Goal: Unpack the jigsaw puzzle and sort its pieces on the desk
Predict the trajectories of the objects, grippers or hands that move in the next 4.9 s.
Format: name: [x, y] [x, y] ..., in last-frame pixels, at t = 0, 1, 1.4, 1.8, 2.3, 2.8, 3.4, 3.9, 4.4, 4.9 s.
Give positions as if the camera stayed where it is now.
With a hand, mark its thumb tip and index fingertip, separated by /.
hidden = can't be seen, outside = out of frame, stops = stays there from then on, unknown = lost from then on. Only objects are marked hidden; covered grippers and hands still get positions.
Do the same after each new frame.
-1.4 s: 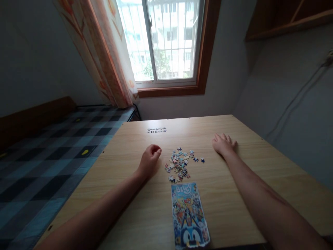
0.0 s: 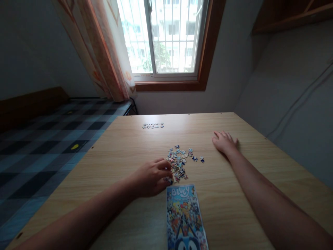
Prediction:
small jigsaw piece: hidden [144, 148] [140, 136] [141, 131] stops
left hand: [169, 182]/[174, 181] [139, 151]/[142, 151] [141, 145]/[140, 138] [143, 136]/[140, 132] [141, 137]/[141, 133] [142, 137]/[141, 132] [142, 137]/[141, 131] [141, 136]/[140, 132] [163, 165]/[150, 165] [157, 179]/[150, 174]

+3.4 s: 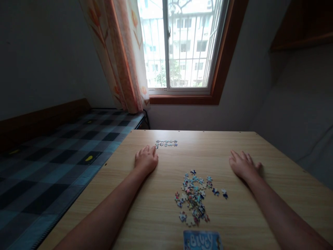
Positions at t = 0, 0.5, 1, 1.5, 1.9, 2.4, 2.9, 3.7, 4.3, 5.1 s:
small jigsaw piece: [183, 217] [183, 217] [183, 217] [176, 214] [164, 174] [165, 166] [166, 160] [165, 155] [165, 152] [162, 152]
left hand: [156, 154]/[155, 147] [155, 153]/[154, 149] [180, 195]/[166, 193] [173, 213]/[166, 205] [163, 176]/[160, 176] [168, 166]/[164, 166] [161, 158]/[164, 156] [170, 163]/[170, 156] [166, 158]/[165, 158] [168, 161]/[164, 154]

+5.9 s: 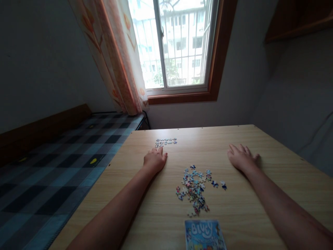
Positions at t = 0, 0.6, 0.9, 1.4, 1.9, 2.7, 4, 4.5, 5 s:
small jigsaw piece: [181, 195] [181, 195] [181, 195] [181, 195] [181, 195] hidden [167, 151] [166, 146] [165, 146]
left hand: [166, 153]/[162, 148] [166, 153]/[161, 148] [166, 153]/[161, 148] [167, 153]/[163, 149] [179, 185]/[168, 181] [162, 191]/[163, 189] [167, 157]/[167, 157] [166, 155]/[165, 148] [166, 154]/[166, 148]

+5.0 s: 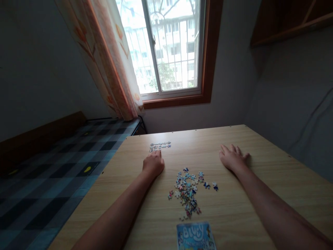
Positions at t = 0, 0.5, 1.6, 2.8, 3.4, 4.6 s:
small jigsaw piece: [183, 218] [183, 218] [183, 218] hidden hidden [167, 158]
left hand: [160, 158]/[160, 153] [161, 159]/[160, 153] [172, 194]/[163, 188] [180, 212]/[178, 214] [156, 163]/[158, 163] [166, 159]/[166, 162]

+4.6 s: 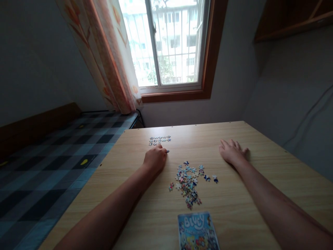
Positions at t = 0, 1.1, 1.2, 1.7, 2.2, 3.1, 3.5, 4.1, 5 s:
small jigsaw piece: [167, 151] [166, 149] [167, 149] [163, 145] stops
left hand: [166, 153]/[165, 156] [167, 155]/[168, 155] [168, 156]/[168, 154] [169, 150]/[165, 149] [168, 151]/[164, 146] [169, 151]/[164, 146] [169, 151]/[165, 147] [198, 182]/[194, 183] [186, 199]/[191, 201]

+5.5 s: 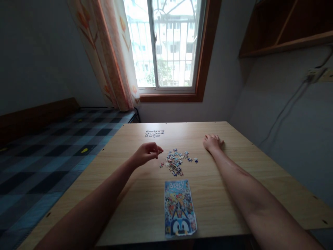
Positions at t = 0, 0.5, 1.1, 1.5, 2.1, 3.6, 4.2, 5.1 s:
small jigsaw piece: hidden [153, 154] [162, 143] [162, 143] hidden [161, 136] [161, 136] hidden
left hand: [159, 155]/[156, 156] [152, 154]/[154, 154] [151, 149]/[154, 149] [155, 149]/[158, 147] [163, 143]/[164, 144] [163, 141]/[162, 138] stops

